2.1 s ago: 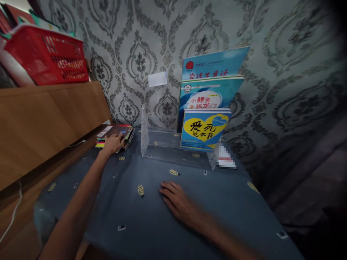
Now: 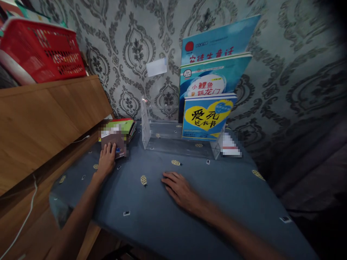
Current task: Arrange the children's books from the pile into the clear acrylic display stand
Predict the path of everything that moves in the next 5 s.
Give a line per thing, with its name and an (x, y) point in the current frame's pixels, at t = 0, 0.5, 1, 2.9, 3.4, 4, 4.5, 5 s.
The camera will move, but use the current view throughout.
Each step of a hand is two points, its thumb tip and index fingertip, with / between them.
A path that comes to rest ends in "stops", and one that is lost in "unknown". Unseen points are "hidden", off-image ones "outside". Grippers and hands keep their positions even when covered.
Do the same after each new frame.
paperback book with blue front and brown back cover: (114, 144) (120, 170) (125, 171) (160, 181) (159, 180) (170, 184) (184, 194) (185, 195)
left hand: (110, 159)/(115, 144) (118, 178)/(123, 166) (125, 163)/(123, 155) (125, 127)/(124, 125) (144, 157)/(147, 151) (160, 171)/(162, 161) (167, 168)/(175, 162) (171, 167)/(176, 165)
right hand: (166, 185)/(159, 182) (166, 185)/(159, 182) (166, 185)/(159, 182) (174, 172)/(171, 176) (172, 176)/(168, 176) (176, 177)/(172, 175) (174, 179)/(171, 171) (181, 179)/(179, 167)

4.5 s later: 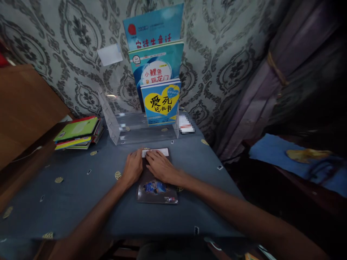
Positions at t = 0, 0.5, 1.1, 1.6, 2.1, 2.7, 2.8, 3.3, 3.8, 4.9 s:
paperback book with blue front and brown back cover: (156, 175) (157, 175) (165, 176) (172, 175) stops
left hand: (139, 157)/(146, 150) (142, 155)/(147, 152) (152, 156)/(154, 155) (157, 156)/(162, 152) (178, 156)/(180, 150) (177, 159)/(183, 153) (177, 159)/(183, 154) (186, 177)/(187, 162) (168, 159)/(171, 152) (190, 167)/(175, 154)
right hand: (146, 165)/(143, 158) (152, 163)/(149, 153) (171, 159)/(169, 149) (180, 153)/(174, 147) (186, 152)/(177, 146) (188, 151)/(179, 148) (189, 151)/(180, 149) (189, 151)/(180, 148) (174, 159)/(166, 153) (188, 151)/(180, 148)

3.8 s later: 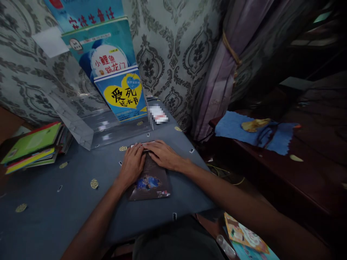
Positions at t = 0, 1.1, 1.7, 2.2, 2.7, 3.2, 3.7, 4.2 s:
paperback book with blue front and brown back cover: (147, 170) (148, 169) (143, 170) (141, 171) (141, 171) (141, 172) (144, 166) (144, 163)
left hand: (144, 154)/(146, 146) (164, 157)/(150, 147) (159, 160)/(152, 148) (157, 155)/(153, 151) (157, 153)/(153, 151) (161, 156)/(153, 148) (151, 158)/(153, 147) (151, 154)/(151, 144)
right hand: (150, 153)/(140, 148) (161, 142)/(154, 140) (159, 143)/(154, 142) (161, 137)/(155, 136) (162, 135)/(157, 134) (157, 144)/(156, 146) (156, 143)/(151, 142) (156, 153)/(149, 149)

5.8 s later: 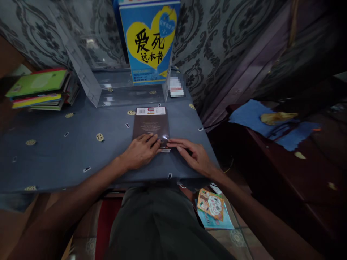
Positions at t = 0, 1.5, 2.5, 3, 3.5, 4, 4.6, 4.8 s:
paperback book with blue front and brown back cover: (151, 130) (156, 126) (168, 134) (159, 137) (160, 130) stops
right hand: (177, 147)/(167, 140) (171, 153)/(165, 153) (176, 131)/(167, 121) (176, 120)/(168, 123) (169, 113)/(171, 114) (141, 117)/(135, 111) (155, 113)/(152, 106) (165, 110)/(159, 104)

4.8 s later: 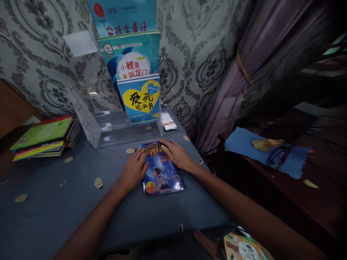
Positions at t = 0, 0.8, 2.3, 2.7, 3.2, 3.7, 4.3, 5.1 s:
paperback book with blue front and brown back cover: (160, 168) (147, 173) (146, 173) (145, 174) (145, 173) (148, 166) stops
left hand: (147, 161)/(150, 154) (148, 156)/(147, 155) (168, 162)/(161, 160) (167, 164)/(162, 159) (145, 211)/(152, 183) (161, 194)/(161, 176) (162, 194)/(161, 176) (160, 189)/(161, 179)
right hand: (162, 147)/(155, 141) (167, 140)/(163, 145) (178, 138)/(169, 139) (166, 149)/(166, 153) (164, 164)/(161, 157) (157, 153)/(153, 145) (169, 177)/(157, 166) (167, 196)/(158, 188)

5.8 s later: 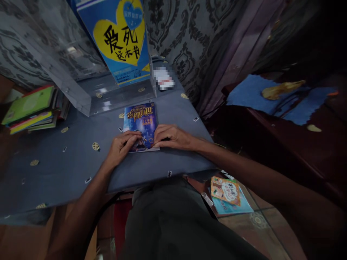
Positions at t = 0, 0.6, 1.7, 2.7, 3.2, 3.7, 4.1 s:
left hand: (136, 136)/(143, 138) (139, 139)/(142, 133) (135, 135)/(141, 133) (134, 137)/(140, 132) (134, 136)/(137, 129) unknown
right hand: (152, 147)/(155, 150) (154, 148)/(149, 146) (159, 156)/(151, 149) (146, 162)/(140, 141) (140, 120)/(146, 107) (141, 122)/(147, 108) (140, 119)/(146, 107)

